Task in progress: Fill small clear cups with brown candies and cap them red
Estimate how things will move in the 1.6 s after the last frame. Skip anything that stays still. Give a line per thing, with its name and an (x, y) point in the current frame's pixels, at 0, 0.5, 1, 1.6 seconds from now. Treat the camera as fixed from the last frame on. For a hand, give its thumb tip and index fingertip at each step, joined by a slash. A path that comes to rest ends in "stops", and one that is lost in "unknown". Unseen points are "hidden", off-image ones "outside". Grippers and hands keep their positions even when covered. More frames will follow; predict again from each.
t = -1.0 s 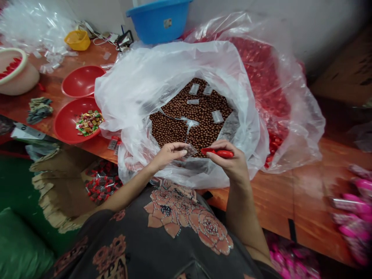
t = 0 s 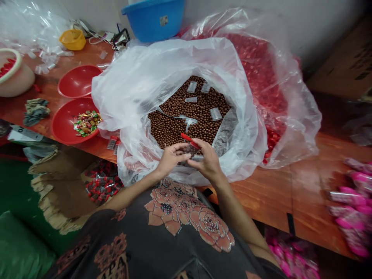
red plastic cap: (189, 140) (189, 142) (175, 142) (174, 142)
small clear cup of brown candies: (189, 150) (191, 153) (179, 152) (176, 153)
left hand: (192, 156)/(191, 146) (190, 144)/(197, 148) (172, 134)/(187, 139) (174, 143)/(183, 136)
right hand: (188, 158)/(191, 140) (186, 158)/(189, 141) (187, 153)/(188, 136) (194, 141)/(193, 136)

